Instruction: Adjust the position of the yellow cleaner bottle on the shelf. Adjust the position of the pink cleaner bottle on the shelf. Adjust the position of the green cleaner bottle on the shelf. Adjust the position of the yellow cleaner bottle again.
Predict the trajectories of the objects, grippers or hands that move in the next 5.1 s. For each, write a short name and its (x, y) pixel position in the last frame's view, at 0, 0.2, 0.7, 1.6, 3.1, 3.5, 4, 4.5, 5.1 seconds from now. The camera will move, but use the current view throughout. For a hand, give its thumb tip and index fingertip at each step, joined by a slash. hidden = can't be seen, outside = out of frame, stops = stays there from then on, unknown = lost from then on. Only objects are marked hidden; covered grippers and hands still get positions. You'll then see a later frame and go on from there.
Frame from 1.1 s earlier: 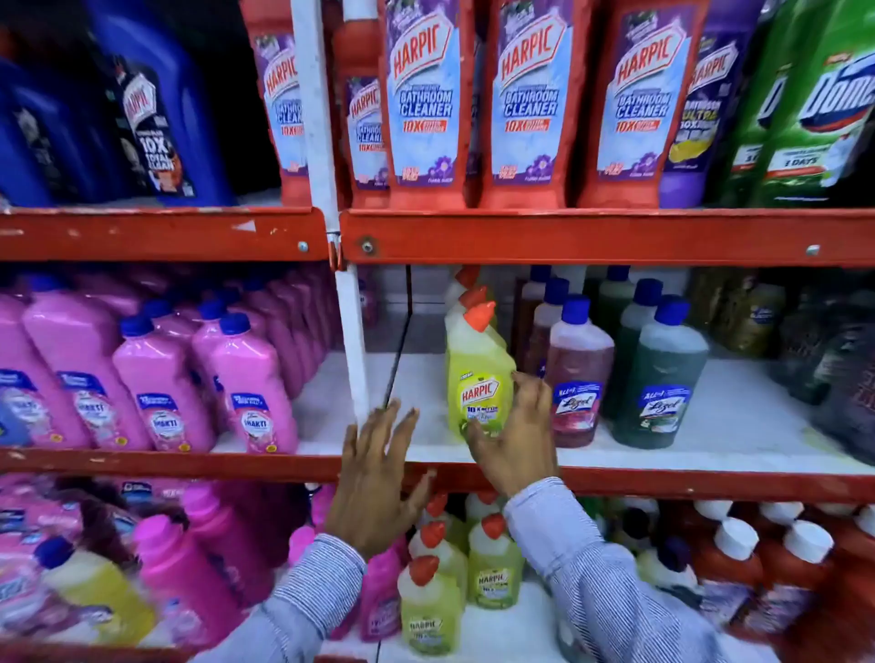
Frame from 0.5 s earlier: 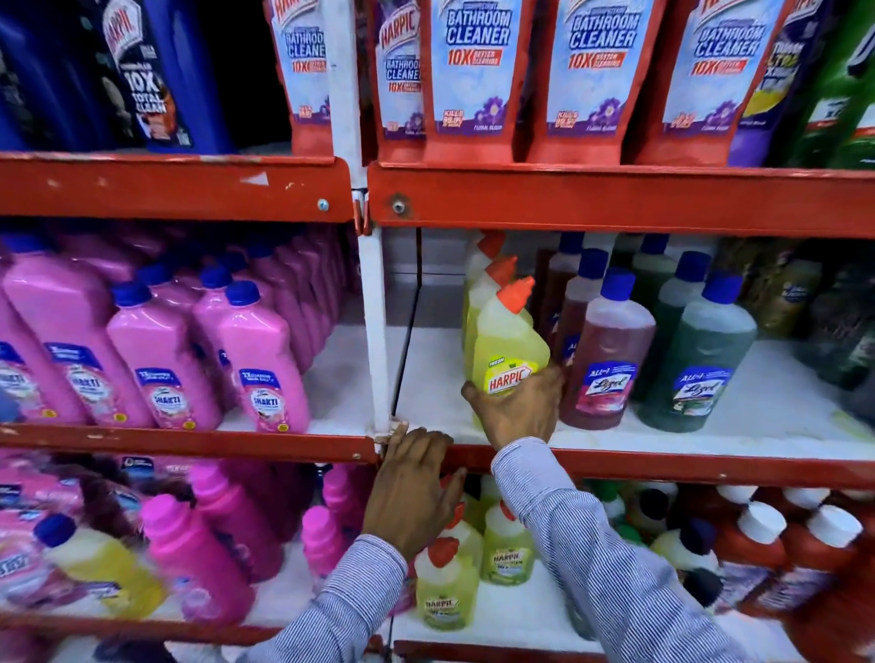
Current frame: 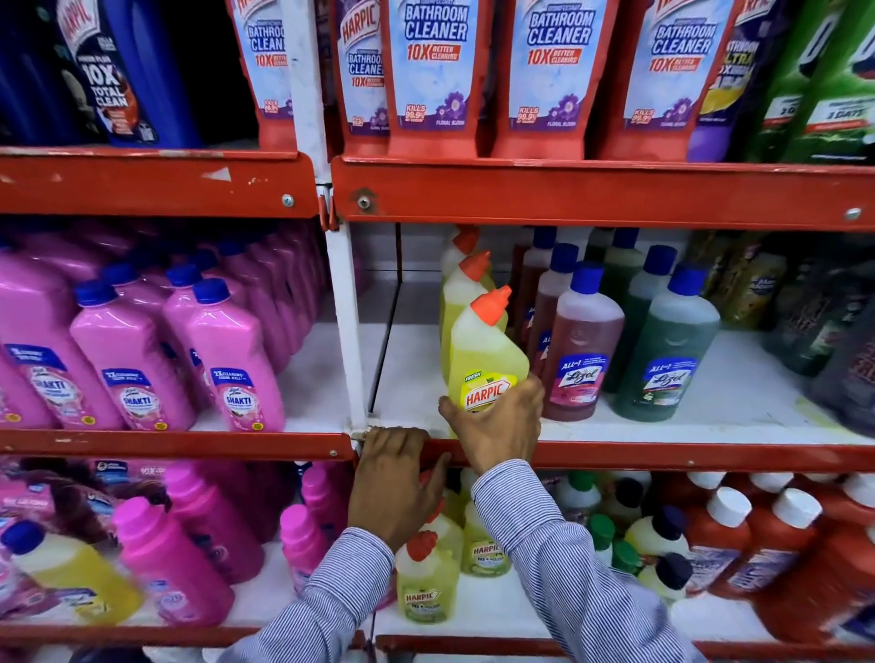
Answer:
pink Lizol cleaner bottle: (580, 347) (580, 347) (580, 342) (588, 367) stops
left hand: (441, 457)/(424, 454) (448, 453)/(429, 457) (451, 453)/(435, 456) (449, 453)/(434, 451) (459, 448)/(437, 442) (469, 437)/(456, 407) (466, 435)/(460, 407) (466, 421)/(445, 405) (577, 422)/(551, 392)
right hand: (440, 400)/(517, 379) (454, 396)/(527, 371) (529, 382)/(601, 372) (601, 410)/(660, 395) (660, 411)/(699, 394) (513, 444)/(511, 402) (512, 442)/(508, 401) (565, 433)/(582, 422) (602, 443)/(600, 404)

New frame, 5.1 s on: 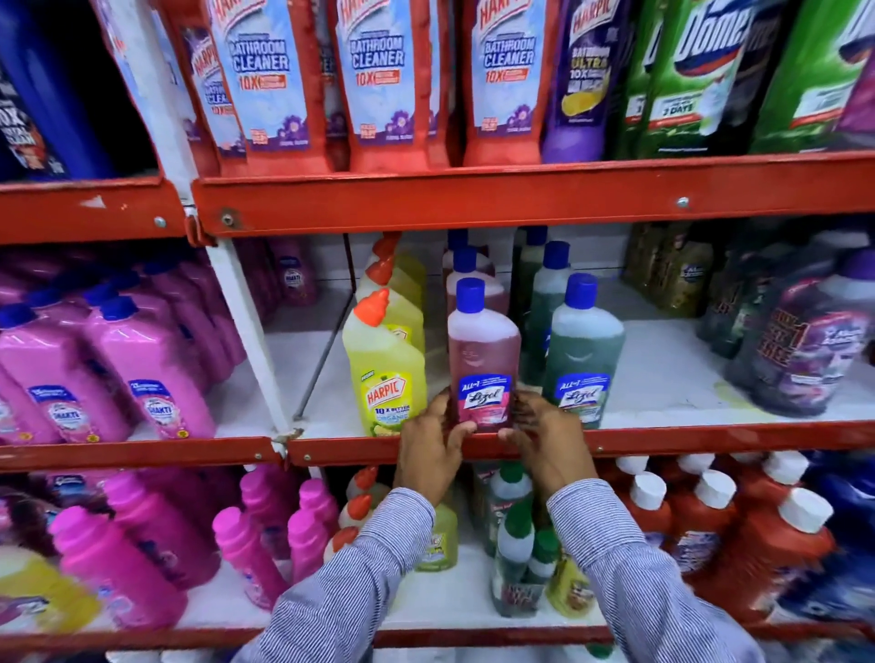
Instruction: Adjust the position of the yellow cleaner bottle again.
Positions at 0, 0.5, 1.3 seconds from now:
left hand: (476, 413)/(459, 386) (484, 426)/(456, 391) (570, 414)/(542, 388)
right hand: (504, 432)/(504, 395) (548, 424)/(552, 410) (591, 427)/(598, 388)

